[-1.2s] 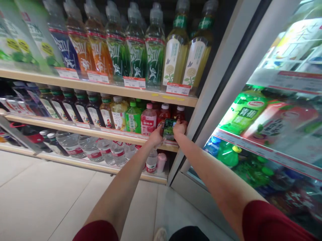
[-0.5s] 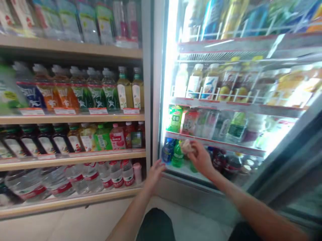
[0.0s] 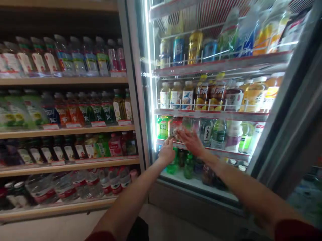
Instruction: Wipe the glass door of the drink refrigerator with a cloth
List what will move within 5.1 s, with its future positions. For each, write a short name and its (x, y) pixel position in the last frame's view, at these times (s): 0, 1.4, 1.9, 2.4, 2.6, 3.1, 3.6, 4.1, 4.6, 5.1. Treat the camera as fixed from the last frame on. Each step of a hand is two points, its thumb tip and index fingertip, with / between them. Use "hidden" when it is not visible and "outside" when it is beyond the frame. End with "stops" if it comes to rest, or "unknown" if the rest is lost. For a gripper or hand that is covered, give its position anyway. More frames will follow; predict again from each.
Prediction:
crumpled beige patterned cloth: (177, 133) (185, 124) (172, 119) (178, 111) (185, 117) (181, 120) (185, 121) (172, 124) (170, 126) (151, 129)
left hand: (172, 150)/(172, 138) (188, 129)/(183, 116) (171, 118)/(170, 109) (180, 117)/(181, 108) (183, 126)/(183, 114) (178, 123)/(174, 116) (181, 131)/(176, 123) (176, 136)/(176, 123) (166, 137)/(166, 124) (150, 142)/(149, 130)
right hand: (184, 135)/(175, 128) (185, 130)/(182, 119) (207, 129)/(205, 118) (192, 131)/(189, 122) (185, 122)/(184, 118) (180, 127)/(185, 124) (190, 128)/(191, 122) (180, 129)/(175, 120) (176, 127)/(169, 123) (160, 131)/(151, 126)

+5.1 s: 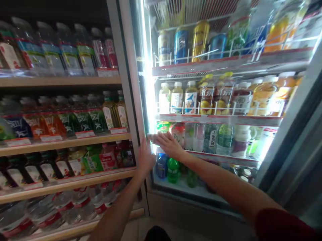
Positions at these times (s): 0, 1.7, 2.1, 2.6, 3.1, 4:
crumpled beige patterned cloth: (152, 139) (271, 105) (285, 95) (254, 97) (213, 104) (207, 97)
left hand: (152, 152)/(150, 138) (219, 139)/(219, 123) (202, 133)/(206, 119) (202, 131)/(205, 115) (192, 133)/(195, 118) (209, 106)/(209, 92)
right hand: (163, 140)/(152, 134) (256, 121)/(251, 108) (267, 114)/(272, 99) (251, 117)/(250, 102) (220, 119)/(214, 107) (238, 121)/(240, 105)

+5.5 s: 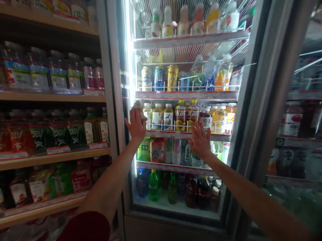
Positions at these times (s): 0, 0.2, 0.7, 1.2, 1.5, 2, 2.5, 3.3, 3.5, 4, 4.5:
crumpled beige patterned cloth: (138, 112) (164, 114) (184, 118) (202, 117) (219, 116) (216, 122) (204, 124) (174, 132) (163, 132) (140, 132) (146, 132)
left hand: (147, 119)/(141, 109) (167, 126)/(168, 114) (185, 130)/(187, 118) (168, 138)/(163, 124) (170, 136)/(164, 123) (171, 140)/(166, 126) (167, 145)/(165, 133) (145, 157)/(142, 144) (141, 160)/(138, 146) (134, 163)/(130, 150) (134, 163)/(130, 151)
right hand: (189, 138)/(192, 125) (188, 138)/(192, 125) (189, 135)/(193, 122) (198, 125)/(198, 113) (206, 127)/(210, 114) (204, 132)/(208, 119) (194, 138)/(195, 124) (169, 145)/(165, 132) (159, 146)/(155, 135) (139, 144)/(132, 136) (146, 145)/(139, 137)

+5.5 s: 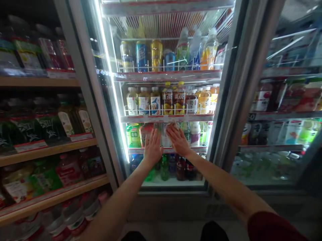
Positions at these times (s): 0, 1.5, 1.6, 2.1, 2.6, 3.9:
crumpled beige patterned cloth: (171, 128) (189, 122) (194, 124) (192, 123) (172, 125) (139, 128)
left hand: (160, 146)/(160, 131) (189, 141)/(192, 129) (192, 140)/(191, 127) (186, 133)/(191, 125) (169, 135)/(172, 126) (142, 137)/(137, 127)
right hand: (172, 139)/(165, 130) (185, 140)/(183, 126) (190, 141)/(189, 126) (199, 138)/(199, 125) (185, 137)/(180, 125) (181, 139)/(179, 126)

